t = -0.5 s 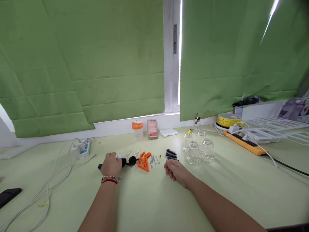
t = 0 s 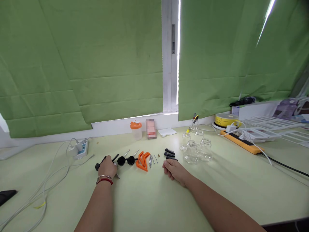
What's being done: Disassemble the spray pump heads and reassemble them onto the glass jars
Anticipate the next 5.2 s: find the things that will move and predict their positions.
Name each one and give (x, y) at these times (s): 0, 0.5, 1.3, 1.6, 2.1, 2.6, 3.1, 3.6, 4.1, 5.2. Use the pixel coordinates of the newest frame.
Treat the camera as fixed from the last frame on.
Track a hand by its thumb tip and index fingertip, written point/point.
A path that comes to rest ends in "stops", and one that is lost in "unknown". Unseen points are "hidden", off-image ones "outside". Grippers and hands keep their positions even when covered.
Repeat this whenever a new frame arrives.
black spray pump head with metal tube: (112, 161) (115, 155) (123, 155) (128, 156) (144, 158) (146, 170) stops
left hand: (114, 164)/(113, 160) (121, 153)/(117, 151) (132, 151)/(129, 147) (136, 151)/(137, 153) (147, 163)/(144, 153) (150, 170)/(147, 174) (149, 166)/(146, 172) (150, 166)/(146, 173) (150, 165)/(146, 173) (150, 165)/(144, 171)
right hand: (163, 161)/(164, 168) (162, 163)/(163, 162) (159, 153)/(160, 156) (151, 171)/(150, 172) (162, 160)/(163, 166) (164, 159)/(167, 163) (165, 166)/(166, 164) (164, 165)/(165, 165) (164, 164)/(166, 166) (164, 162)/(168, 167)

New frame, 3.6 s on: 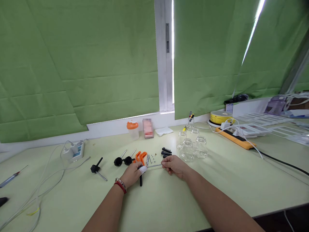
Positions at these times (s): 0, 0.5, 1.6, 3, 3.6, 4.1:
right hand: (161, 164)/(162, 164) (161, 163)/(163, 165) (161, 161)/(165, 166) (161, 156)/(163, 165) (161, 163)/(163, 163) (161, 161)/(164, 166)

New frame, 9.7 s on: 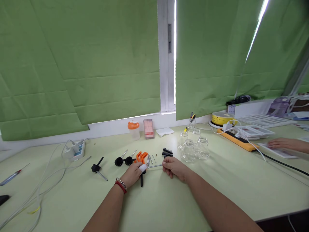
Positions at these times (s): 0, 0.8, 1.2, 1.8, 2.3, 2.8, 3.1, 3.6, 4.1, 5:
black spray pump head with metal tube: (143, 171) (143, 170) (143, 171) (134, 161) (111, 164) stops
black spray pump head with metal tube: (96, 168) (96, 168) (96, 168) (96, 168) (96, 168) (95, 169) (95, 170) (125, 155) (140, 162) (134, 172)
left hand: (147, 164)/(143, 172) (147, 164)/(144, 172) (147, 164)/(143, 172) (139, 161)/(136, 161) (114, 159)/(108, 162) (103, 161)/(101, 158) (101, 169)/(101, 165) (131, 155)/(127, 149) (148, 171)/(145, 155) (143, 178)/(143, 175)
right hand: (162, 163)/(164, 167) (161, 163)/(163, 166) (161, 165)/(164, 167) (161, 161)/(164, 167) (160, 165)/(163, 168) (161, 166)/(163, 169) (161, 166)/(163, 169) (158, 166)/(157, 171) (159, 161)/(162, 170) (158, 155)/(157, 158)

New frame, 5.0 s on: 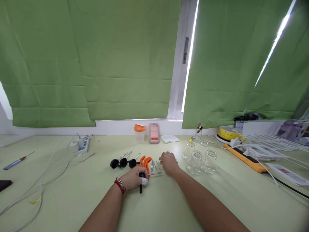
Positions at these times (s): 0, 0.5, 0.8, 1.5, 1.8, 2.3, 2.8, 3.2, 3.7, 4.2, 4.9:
black spray pump head with metal tube: (142, 176) (142, 177) (145, 178) (150, 178) stops
small brass nozzle tip: (160, 160) (162, 159) (167, 175) hidden hidden hidden hidden hidden hidden hidden hidden
left hand: (148, 183)/(148, 180) (148, 183)/(148, 181) (151, 185)/(152, 182) (154, 185)/(154, 184) (154, 186)/(154, 184) (154, 186)/(154, 184) (154, 186)/(155, 184) (154, 186)/(155, 184) stops
right hand: (163, 161)/(161, 164) (163, 160)/(161, 160) (167, 170)/(170, 168) (168, 173)/(170, 171) (167, 174)/(170, 171) (168, 173)/(170, 173) (167, 171)/(169, 173) (167, 170)/(168, 173) (167, 172)/(169, 174) (167, 169)/(170, 177) (166, 172)/(169, 175)

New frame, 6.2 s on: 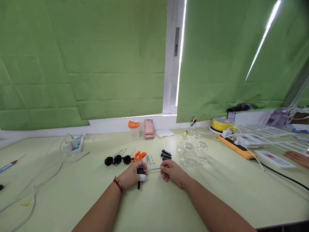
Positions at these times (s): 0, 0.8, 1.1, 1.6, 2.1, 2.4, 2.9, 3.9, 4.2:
left hand: (146, 177)/(146, 170) (147, 174)/(149, 168) (148, 174)/(148, 168) (148, 174)/(148, 169) (147, 174)/(149, 169) (147, 174)/(148, 169) (147, 174)/(149, 169) (147, 175)/(149, 169) (146, 171)/(147, 166)
right hand: (160, 167)/(162, 169) (162, 161)/(164, 169) (161, 163)/(163, 166) (162, 161)/(163, 170) (161, 163)/(164, 169) (161, 161)/(163, 170) (161, 162)/(163, 170) (161, 162)/(163, 170) (164, 158)/(164, 168)

